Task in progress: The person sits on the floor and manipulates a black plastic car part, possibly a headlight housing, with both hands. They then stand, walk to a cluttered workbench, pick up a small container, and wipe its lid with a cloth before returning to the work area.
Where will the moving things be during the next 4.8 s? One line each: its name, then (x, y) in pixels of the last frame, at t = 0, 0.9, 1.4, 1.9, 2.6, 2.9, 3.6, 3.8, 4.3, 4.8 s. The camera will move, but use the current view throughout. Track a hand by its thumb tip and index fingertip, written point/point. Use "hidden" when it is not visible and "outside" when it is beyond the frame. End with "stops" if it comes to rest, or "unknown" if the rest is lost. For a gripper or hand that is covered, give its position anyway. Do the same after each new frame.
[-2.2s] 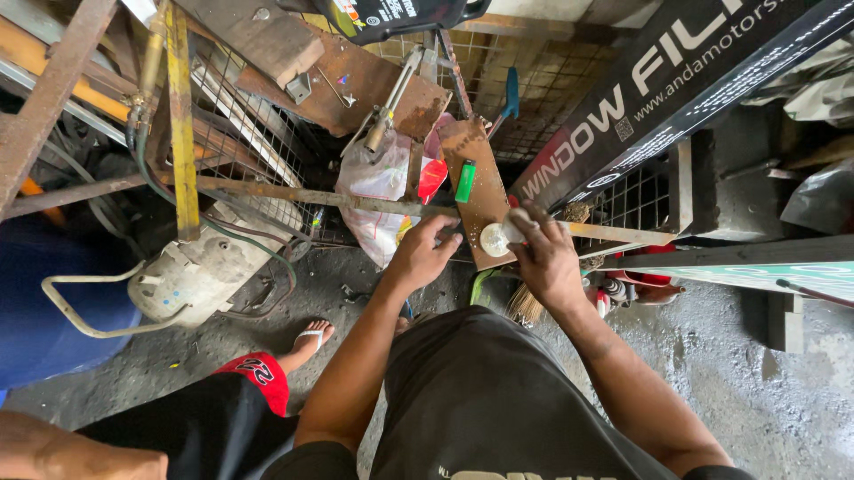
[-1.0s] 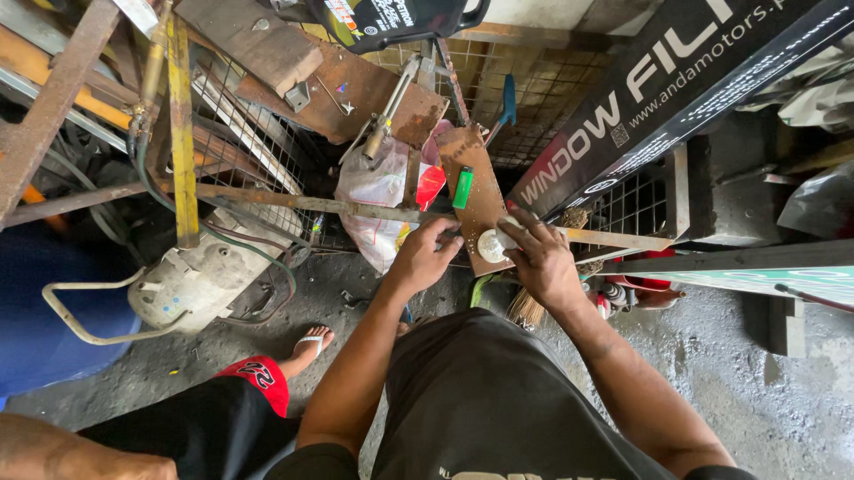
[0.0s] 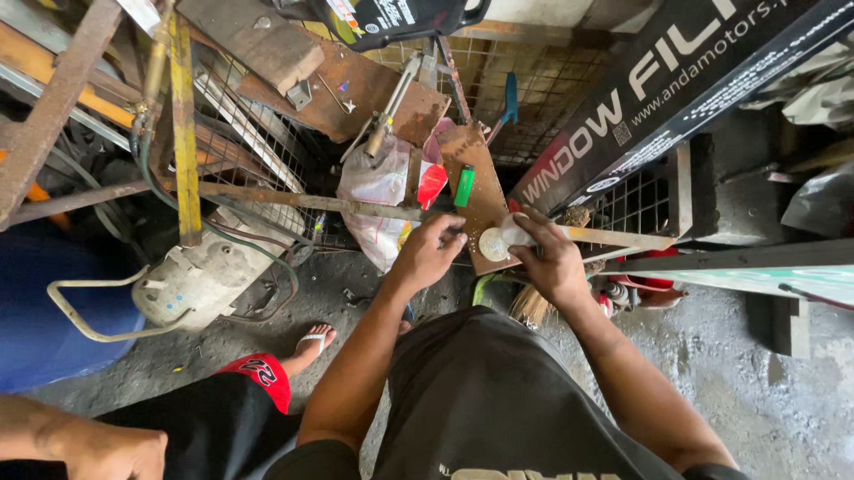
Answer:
small container of white powder: (518, 232) (548, 239) (524, 243) (503, 278) hidden hidden hidden outside outside outside
round beige container lid: (494, 245) (499, 244) (487, 221) (511, 277) (550, 429) outside outside outside outside outside
left hand: (464, 237)/(461, 220) (495, 264)/(500, 219) (486, 251)/(490, 195) (508, 299)/(503, 243) (551, 431)/(517, 383) outside/(488, 469) outside outside outside outside
right hand: (515, 252)/(520, 218) (545, 254)/(566, 216) (521, 262)/(545, 217) (510, 297)/(503, 239) (518, 395)/(488, 333) (512, 472)/(470, 408) outside outside outside outside

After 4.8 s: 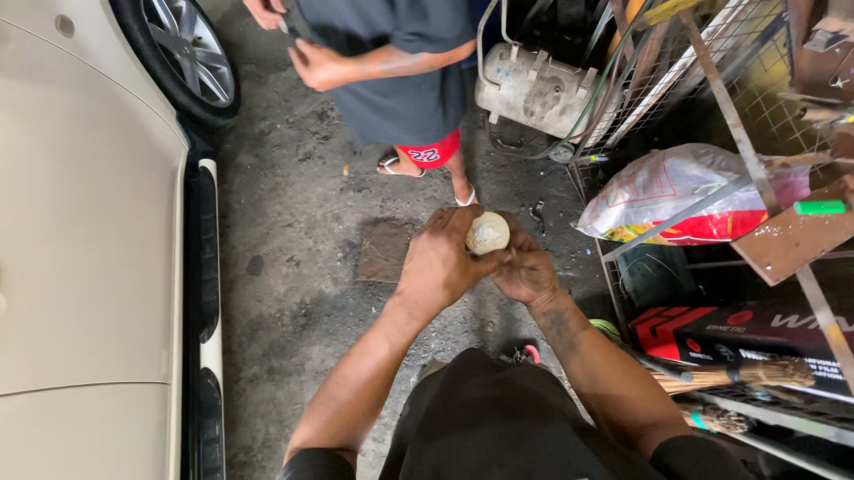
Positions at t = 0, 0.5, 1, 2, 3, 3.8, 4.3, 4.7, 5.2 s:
small container of white powder: (491, 248) (495, 195) (480, 82) outside outside outside outside outside hidden
round beige container lid: (487, 233) (491, 165) (485, 65) outside outside outside outside outside hidden
left hand: (503, 260)/(479, 209) (503, 183)/(479, 140) (483, 71)/(482, 25) outside outside outside outside outside outside
right hand: (514, 254)/(501, 242) (513, 154)/(483, 179) (486, 103)/(508, 64) outside outside outside outside outside outside

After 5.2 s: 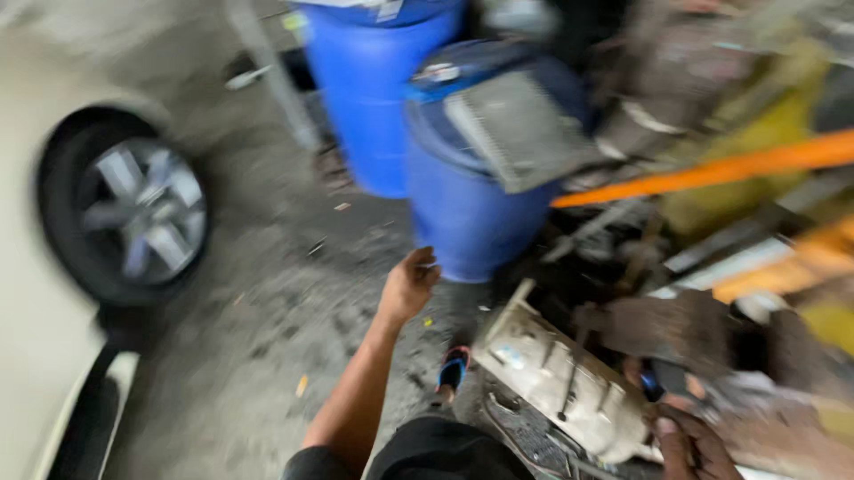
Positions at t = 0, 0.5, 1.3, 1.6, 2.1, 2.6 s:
left hand: (437, 270)/(430, 251) (260, 353)/(255, 345) (168, 306)/(170, 300) (124, 261)/(122, 260) (34, 104)/(32, 105) outside
right hand: (660, 417)/(652, 408) (432, 360)/(424, 353) (270, 280)/(275, 271) (214, 211)/(215, 204) (121, 94)/(121, 90) (141, 15)/(146, 22)

